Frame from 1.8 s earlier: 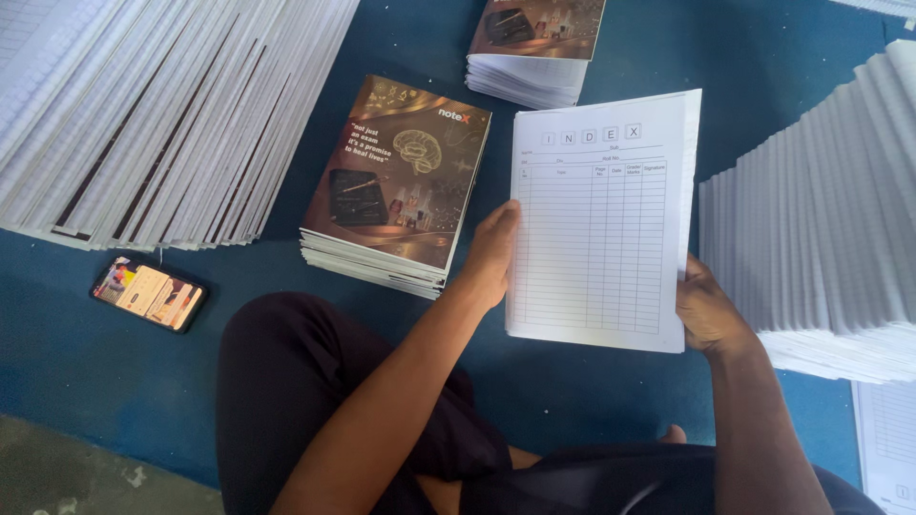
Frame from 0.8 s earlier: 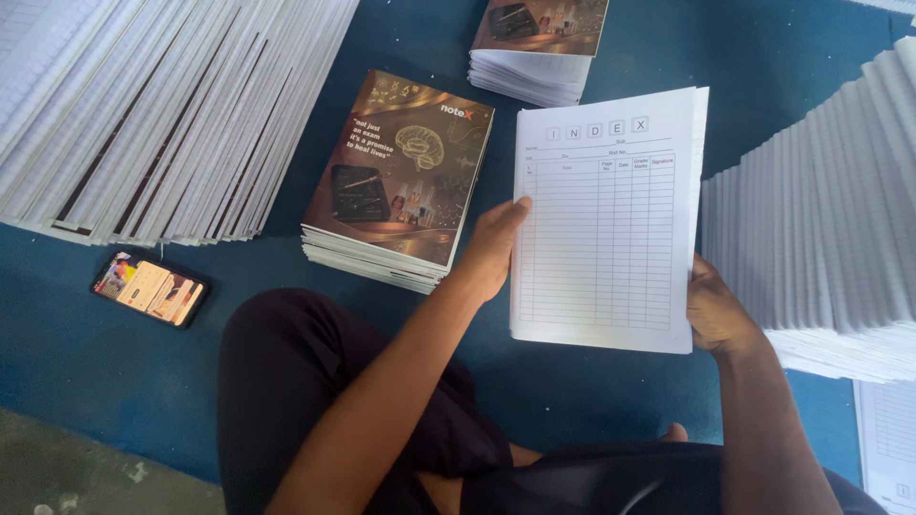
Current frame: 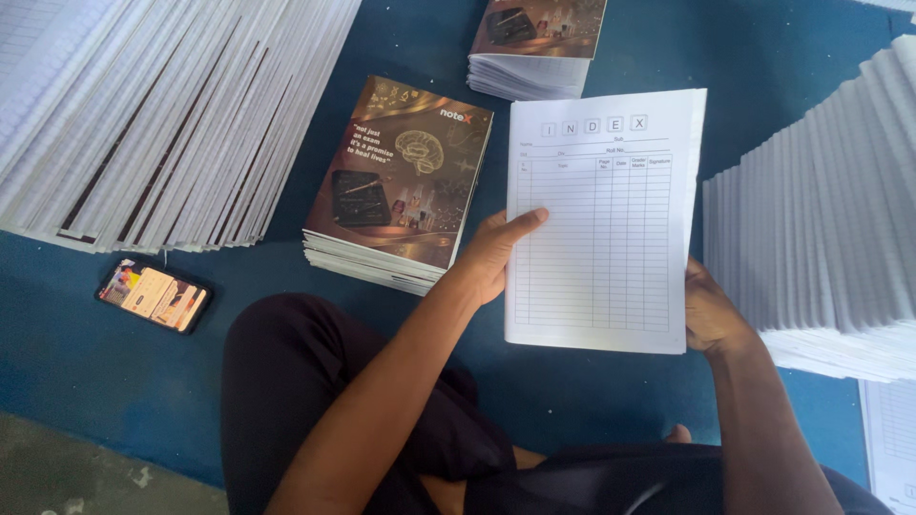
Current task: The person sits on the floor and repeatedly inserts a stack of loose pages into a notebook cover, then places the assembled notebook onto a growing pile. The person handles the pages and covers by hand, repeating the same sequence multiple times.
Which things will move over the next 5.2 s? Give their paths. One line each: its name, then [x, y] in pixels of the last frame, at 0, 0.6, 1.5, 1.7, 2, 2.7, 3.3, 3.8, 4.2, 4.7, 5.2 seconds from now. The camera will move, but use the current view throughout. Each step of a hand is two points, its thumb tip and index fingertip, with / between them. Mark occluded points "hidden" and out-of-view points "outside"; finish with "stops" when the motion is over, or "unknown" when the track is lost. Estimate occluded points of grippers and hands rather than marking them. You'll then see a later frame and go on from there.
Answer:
brown noteX notebook cover: [401, 172] [401, 172] [401, 172] [401, 172] [401, 172] [404, 169] [436, 175] [436, 174] [439, 173] [443, 177] [457, 180]
page bundle with index front: [601, 220] [594, 231] [588, 215] [589, 221] [600, 224] [606, 238] [628, 227] [649, 213] [649, 205] [642, 214] [614, 221]
left hand: [543, 212]/[552, 213] [556, 213]/[575, 213] [536, 192]/[541, 189] [537, 190]/[539, 197] [428, 134]/[463, 151] [432, 277]/[444, 211] [463, 244]/[462, 242] [469, 241]/[459, 238] [477, 245]/[464, 243] [489, 249]/[472, 244] [504, 243]/[485, 240]
right hand: [641, 266]/[637, 251] [687, 225]/[626, 223] [610, 256]/[617, 236] [611, 255]/[616, 228] [625, 254]/[632, 229] [632, 266]/[637, 243] [647, 257]/[657, 231] [663, 249]/[674, 221] [657, 242]/[668, 219] [650, 247]/[666, 226] [625, 251]/[637, 228]

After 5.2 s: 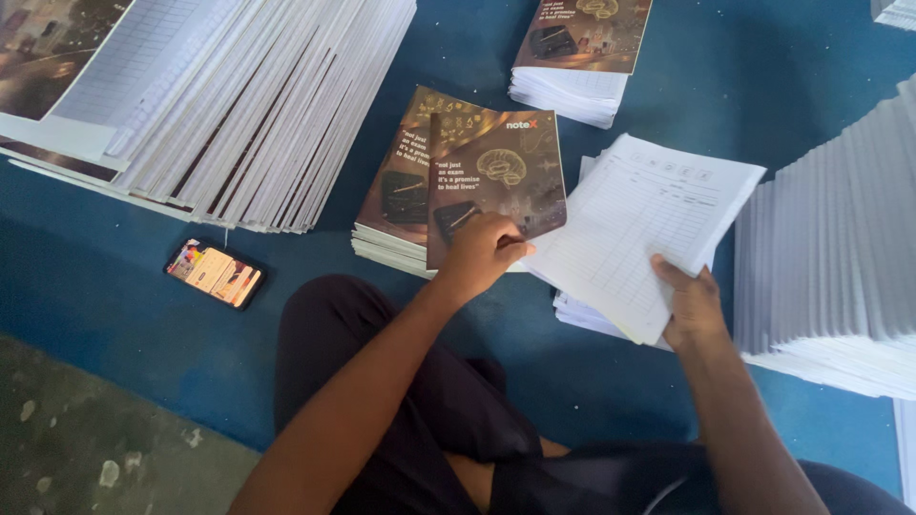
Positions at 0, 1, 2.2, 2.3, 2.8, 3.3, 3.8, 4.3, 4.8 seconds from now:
brown noteX notebook cover: [497, 182] [570, 227] [587, 227] [586, 225] [588, 223] [589, 222] [592, 221] stops
page bundle with index front: [643, 233] [674, 203] hidden hidden hidden hidden hidden hidden hidden
left hand: [534, 249]/[516, 245] [570, 283]/[556, 276] [510, 202]/[519, 193] [508, 201]/[521, 194] [508, 198]/[523, 188] [508, 197]/[524, 192] [508, 204]/[521, 208] [517, 212]/[530, 208] [530, 222]/[542, 213]
right hand: [653, 263]/[666, 242] [622, 259]/[623, 241] [626, 259]/[624, 247] [625, 258]/[621, 248] [625, 257]/[621, 246] [626, 258]/[622, 246] [634, 273]/[646, 254] [642, 238]/[608, 234] [645, 262]/[642, 245]

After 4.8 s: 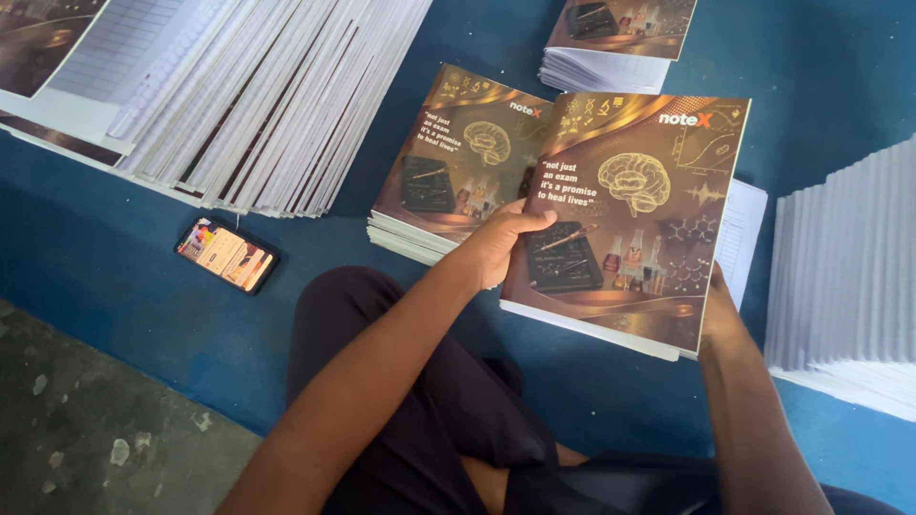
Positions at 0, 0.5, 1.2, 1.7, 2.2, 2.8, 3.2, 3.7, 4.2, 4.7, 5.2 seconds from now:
brown noteX notebook cover: [625, 219] [616, 207] [611, 204] [643, 190] [627, 154] outside outside [635, 17] [641, 11] [642, 1] [642, 1]
left hand: [551, 214]/[564, 205] [546, 208]/[556, 199] [542, 200]/[553, 192] [544, 237]/[544, 243] [529, 213]/[537, 217] [564, 49]/[561, 60] [572, 40]/[564, 47] [575, 62]/[556, 67] [570, 52]/[586, 17] [574, 46]/[584, 13] [573, 47]/[581, 30]
right hand: [667, 261]/[665, 243] [692, 238]/[669, 227] [643, 268]/[645, 240] [654, 251]/[659, 225] [669, 240]/[664, 213] [696, 83]/[693, 70] [677, 66]/[677, 62] [666, 91]/[668, 90] [672, 86]/[681, 90] [675, 80]/[695, 83] [670, 78]/[675, 72]

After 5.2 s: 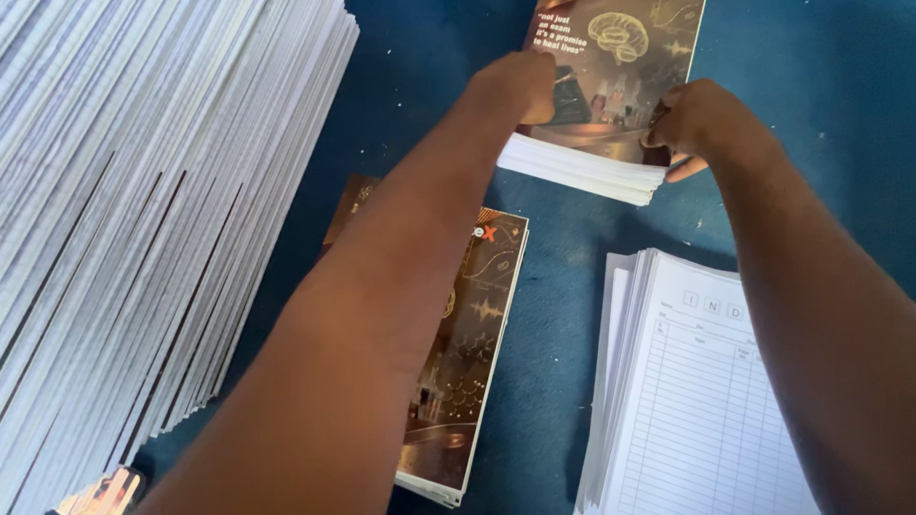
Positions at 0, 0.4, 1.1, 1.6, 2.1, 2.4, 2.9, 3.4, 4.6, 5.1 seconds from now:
brown noteX notebook cover: [608, 66] [598, 86] [594, 87] [594, 85] [605, 61] stops
folded white index sheet: [704, 398] [704, 398] [704, 398] [704, 398] [704, 398] [704, 398] [704, 398] [659, 349] [679, 348] [671, 343]
left hand: [529, 109]/[536, 88] [511, 140]/[524, 100] [541, 165]/[534, 104] [544, 156]/[542, 110] [529, 183]/[530, 155] [536, 236]/[536, 220] [548, 331]/[556, 318] [558, 418]/[576, 376] [574, 379]/[566, 377] [572, 394]/[572, 384]
right hand: [644, 140]/[649, 131] [617, 171]/[620, 161] [609, 176]/[610, 167] [605, 172]/[621, 145] [624, 159]/[634, 137] [644, 200]/[672, 169] [696, 339]/[727, 306] [681, 402]/[713, 406] [764, 388]/[714, 411] [721, 406]/[710, 403]

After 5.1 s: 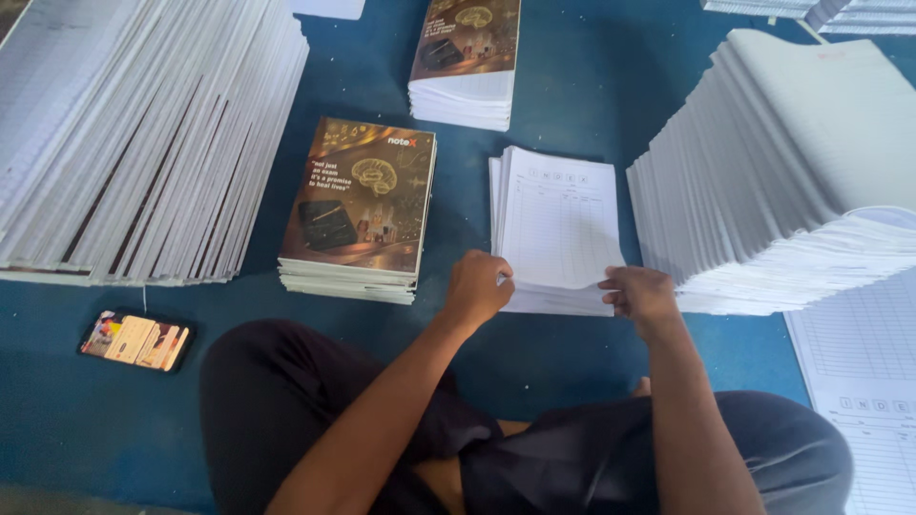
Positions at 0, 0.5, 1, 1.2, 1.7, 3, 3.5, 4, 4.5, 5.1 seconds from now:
folded white index sheet: [561, 222] [572, 217] [554, 214] [533, 214] [514, 221] [517, 232] [522, 225] stops
bundle of lined pages: [833, 122] [833, 122] [833, 122] [833, 122] [833, 122] [833, 122] [826, 121] [817, 129] [818, 146] [752, 174]
left hand: [508, 283]/[507, 277] [547, 248]/[532, 259] [524, 218]/[519, 216] [484, 207]/[479, 201] [425, 233]/[414, 213] [431, 235]/[426, 212] [506, 251]/[509, 227] [696, 191]/[688, 203] [737, 196]/[724, 222] [662, 212]/[655, 220]
right hand: [610, 269]/[608, 274] [574, 268]/[593, 281] [572, 268]/[592, 283] [576, 264]/[598, 272] [599, 280]/[614, 296] [686, 214]/[702, 204] [784, 207]/[849, 178] [769, 206]/[817, 195] [778, 217]/[790, 222] [839, 221]/[827, 232]

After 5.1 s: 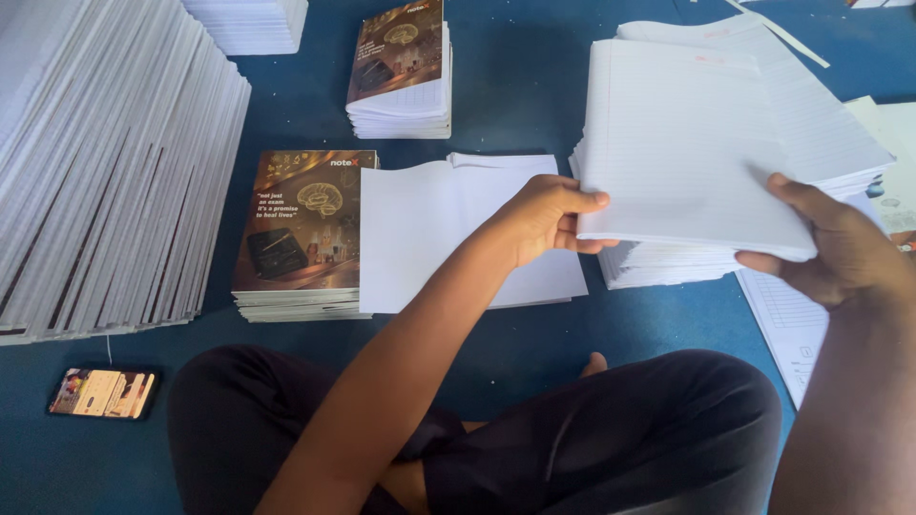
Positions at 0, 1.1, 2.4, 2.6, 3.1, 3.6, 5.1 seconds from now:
folded white index sheet: [461, 229] [461, 229] [430, 214] [439, 227] [449, 236] [434, 212] [496, 232]
bundle of lined pages: [687, 146] [595, 172] [541, 220] [539, 228] [539, 235] [543, 236] hidden
left hand: [606, 195]/[606, 203] [499, 243]/[500, 242] [404, 232]/[409, 237] [444, 215]/[436, 243] [437, 228]/[418, 234] [439, 243]/[436, 234] [452, 242]/[467, 241]
right hand: [774, 179]/[771, 191] [623, 206]/[630, 193] [567, 234]/[581, 224] [564, 239]/[575, 230] [562, 246]/[579, 239] [566, 246]/[583, 241] [556, 255]/[555, 247]

